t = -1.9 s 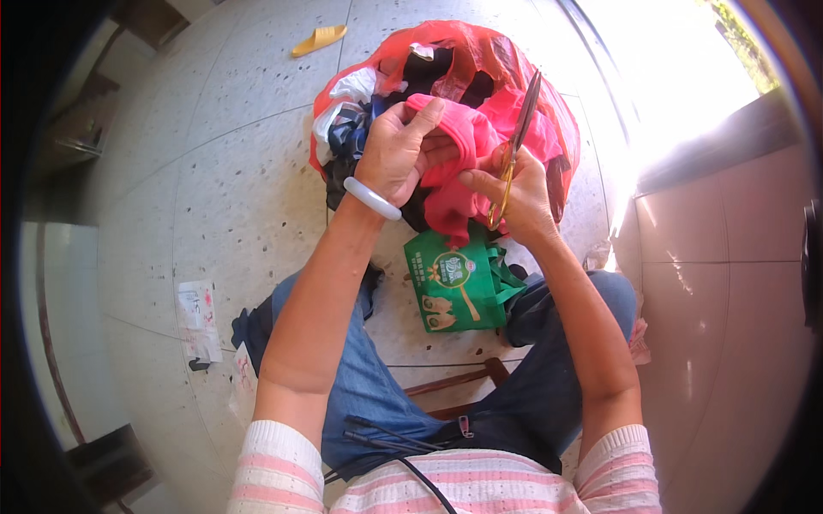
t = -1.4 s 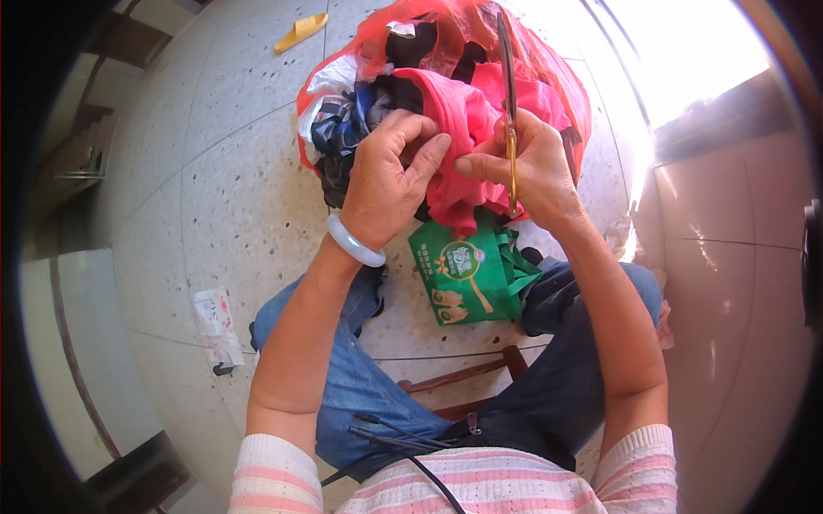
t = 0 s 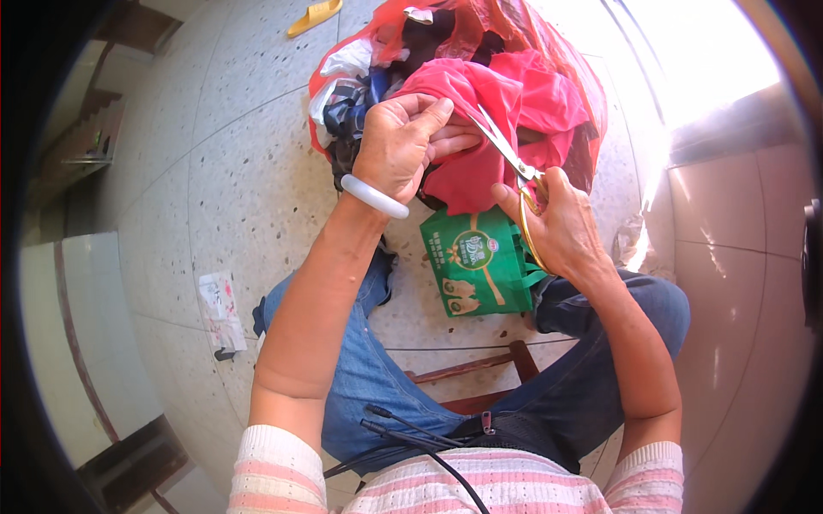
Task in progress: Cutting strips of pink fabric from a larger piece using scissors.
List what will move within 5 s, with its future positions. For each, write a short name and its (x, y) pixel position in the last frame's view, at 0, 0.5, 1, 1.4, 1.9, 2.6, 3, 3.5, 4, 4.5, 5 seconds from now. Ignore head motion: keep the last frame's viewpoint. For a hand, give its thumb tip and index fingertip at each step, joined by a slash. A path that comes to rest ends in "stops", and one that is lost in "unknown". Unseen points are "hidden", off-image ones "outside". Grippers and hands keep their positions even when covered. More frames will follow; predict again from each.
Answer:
gold-handled scissors: (525, 173) (524, 167) (527, 152) (525, 141) (520, 142) (523, 161) (518, 163) (509, 138) (523, 146) stops
pink fabric: (489, 122) (498, 120) (501, 119) (498, 116) (500, 120) (506, 115) (500, 114) (503, 111) (510, 114) stops
left hand: (447, 100)/(463, 106) (461, 105)/(473, 109) (471, 97)/(477, 98) (463, 82)/(472, 82) (461, 91)/(465, 93) (457, 104)/(458, 101) (458, 108)/(456, 107) (453, 79)/(454, 76) (464, 90)/(477, 88) (471, 90)/(481, 87) (477, 91)/(478, 98)
right hand: (498, 193)/(543, 201) (500, 186)/(547, 194) (500, 169)/(550, 179) (494, 155)/(547, 165) (491, 158)/(544, 164) (496, 177)/(542, 189) (491, 179)/(541, 188) (480, 150)/(529, 162) (490, 159)/(540, 171) (498, 164)/(545, 178) (489, 159)/(536, 173)

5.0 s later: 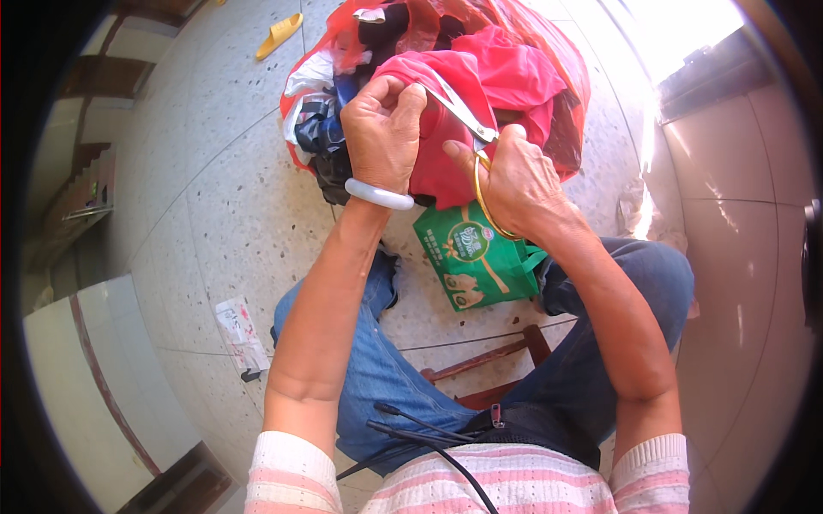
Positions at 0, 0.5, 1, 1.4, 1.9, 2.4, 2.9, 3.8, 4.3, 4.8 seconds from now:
gold-handled scissors: (484, 135) (504, 136) (488, 105) (492, 95) (528, 70) (545, 162) (551, 156) (552, 156) (557, 148) (558, 137)
pink fabric: (463, 100) (451, 107) (455, 109) (453, 127) (463, 120) (486, 97) (493, 97) (492, 97) (499, 98) (510, 101)
left hand: (423, 86)/(426, 92) (392, 91)/(403, 88) (421, 103)/(419, 94) (397, 111)/(416, 118) (422, 129)/(440, 127) (463, 102)/(467, 94) (485, 105)/(491, 105) (497, 112)/(506, 115) (505, 111)/(520, 111) (492, 100)/(508, 95)
right hand: (450, 153)/(508, 156) (459, 162)/(508, 167) (449, 138)/(476, 115) (479, 127)/(490, 101) (489, 92)/(540, 110) (513, 194)/(569, 187) (523, 182)/(578, 179) (525, 179)/(577, 181) (528, 175)/(581, 162) (535, 159)/(589, 152)

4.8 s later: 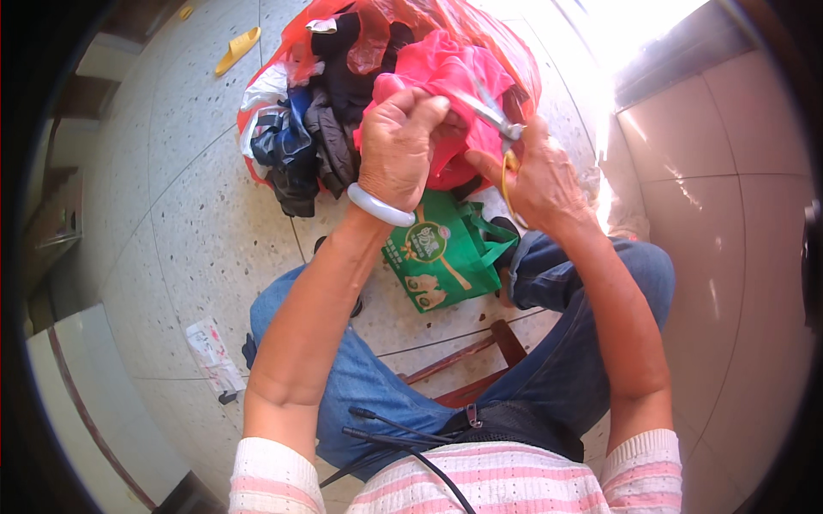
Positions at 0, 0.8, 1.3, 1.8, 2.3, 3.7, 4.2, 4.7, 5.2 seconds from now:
gold-handled scissors: (508, 131) (492, 129) (540, 121) (483, 128) (541, 112) (484, 129) (476, 133) (520, 124) (470, 127)
pink fabric: (455, 98) (444, 96) (433, 102) (441, 93) (440, 102) (442, 97) (449, 91) (445, 98) (441, 96)
left hand: (438, 98)/(453, 92) (435, 101)/(449, 102) (388, 80)/(409, 66) (433, 107)/(444, 103) (404, 92)/(422, 84) (419, 109)/(435, 106) (430, 112)/(439, 107) (413, 87)/(431, 75) (418, 110)/(428, 100)
right hand: (486, 154)/(540, 144) (455, 165)/(513, 144) (504, 130)/(546, 142) (450, 164)/(505, 138) (506, 118)/(549, 136) (463, 152)/(502, 143) (447, 164)/(498, 148) (493, 130)/(525, 140) (432, 168)/(493, 145)

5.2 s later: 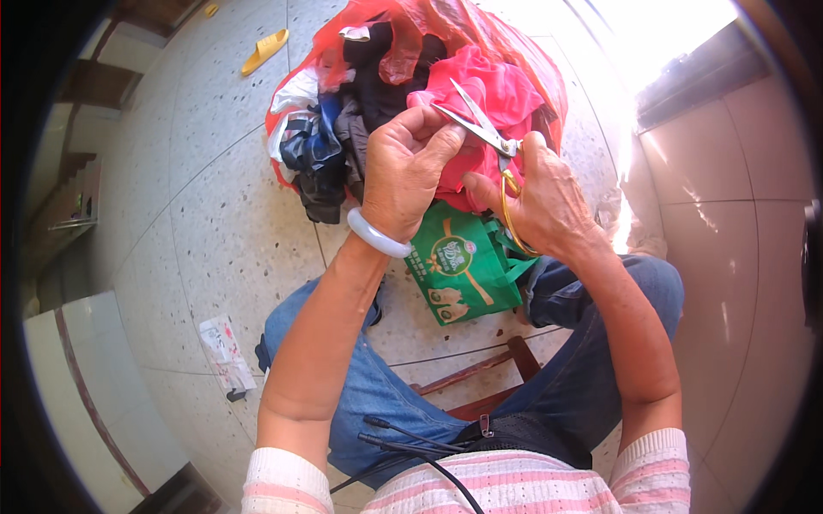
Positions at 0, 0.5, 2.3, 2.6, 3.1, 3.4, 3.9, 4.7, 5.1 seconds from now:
gold-handled scissors: (505, 148) (583, 117) (496, 145) (519, 137) (524, 114) (552, 106) (530, 106) (499, 121) (525, 118)
pink fabric: (481, 116) (479, 126) (467, 127) (469, 137) (470, 140) (469, 137) (467, 136) (463, 123) (471, 120)
left hand: (459, 128)/(468, 118) (457, 122)/(469, 113) (465, 173)/(461, 189) (463, 186)/(464, 192) (443, 207)/(447, 212) (411, 155)/(410, 149) (408, 144)/(415, 133) (419, 163)/(413, 154) (448, 163)/(442, 158)
right hand: (468, 186)/(526, 166) (524, 132)/(556, 150) (479, 169)/(499, 160) (498, 156)/(516, 151) (517, 131)/(528, 131) (498, 135)/(511, 133) (490, 126)/(506, 125) (447, 147)/(477, 158) (467, 143)/(489, 147)

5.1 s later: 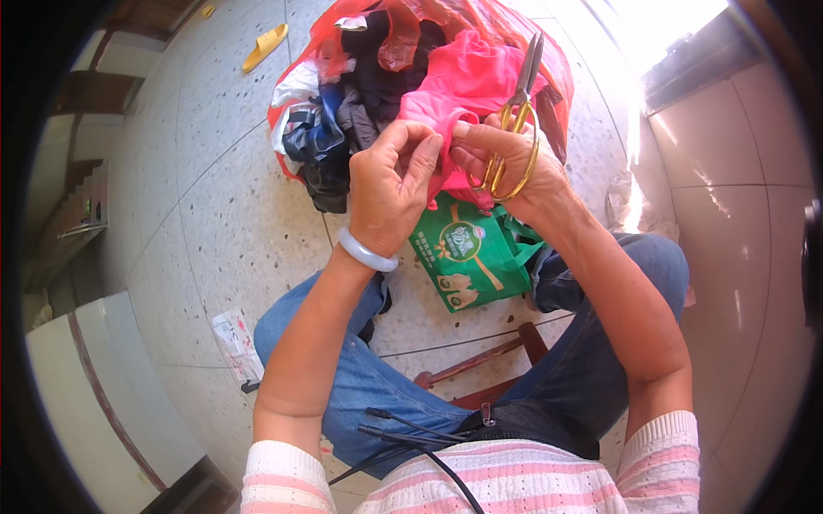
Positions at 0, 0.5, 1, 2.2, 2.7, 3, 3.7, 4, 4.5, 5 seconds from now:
gold-handled scissors: (521, 98) (508, 100) (502, 112) (495, 192) (493, 188) (484, 179) (510, 185) (522, 109) (534, 111) (518, 123)
pink fabric: (465, 103) (455, 107) (451, 112) (461, 109) (469, 104) (473, 103) (471, 113) (463, 110) (461, 107) (450, 112)
left hand: (443, 147)/(437, 142) (434, 146)/(431, 149) (442, 149)/(444, 152) (443, 131)/(451, 131) (457, 138)/(459, 136) (458, 136)/(460, 135) (437, 124)/(445, 125) (465, 145)/(469, 148) (462, 146)/(462, 151) (465, 170)/(453, 171)
right hand: (462, 126)/(486, 129) (456, 140)/(471, 146) (451, 163)/(476, 148) (462, 208)/(511, 219) (454, 215)/(508, 215) (443, 210)/(500, 206) (462, 209)/(509, 213) (478, 145)/(501, 140) (486, 155)/(504, 152) (475, 172)/(494, 158)

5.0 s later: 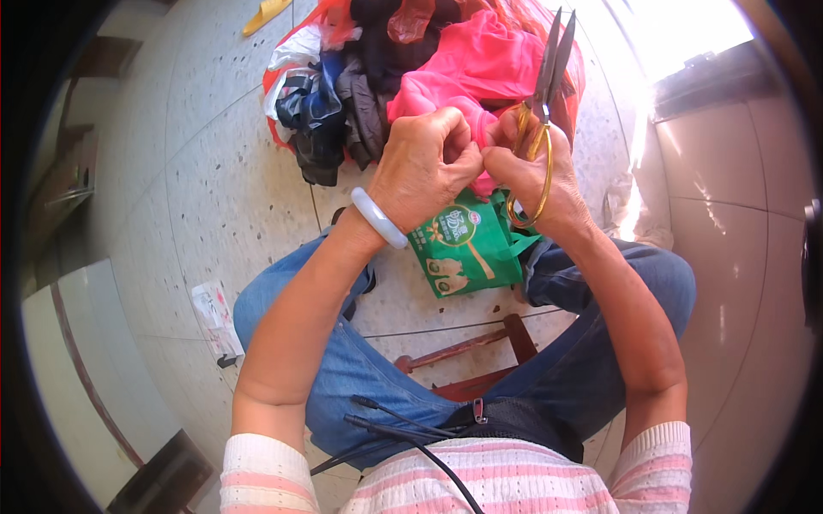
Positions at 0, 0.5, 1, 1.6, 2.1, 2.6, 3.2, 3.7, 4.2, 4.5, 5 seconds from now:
gold-handled scissors: (539, 109) (547, 94) (484, 126) (621, 203) (610, 140) (522, 60) (482, 38) (470, 28) (427, 62) (426, 49) (479, 22)
pink fabric: (465, 87) (467, 98) (450, 97) (475, 112) (451, 100) (466, 107) (457, 117) (444, 97) (447, 108) (453, 124) (458, 122)
left hand: (473, 152)/(461, 152) (427, 119)/(427, 113) (366, 64)/(374, 81) (451, 58)/(441, 58) (467, 111)/(494, 140) (436, 109)/(439, 114) (443, 102)/(445, 121) (477, 121)/(475, 163) (441, 158)/(436, 191) (419, 148)/(417, 181) (428, 129)/(418, 120)
right hand: (486, 155)/(508, 142) (485, 132)/(503, 130) (436, 169)/(455, 180) (556, 219)/(567, 240) (552, 116)/(537, 119) (473, 85)/(514, 79) (479, 69)/(497, 64) (469, 45)/(485, 55) (425, 80)/(440, 83) (424, 66)/(439, 70) (452, 31)/(485, 60)

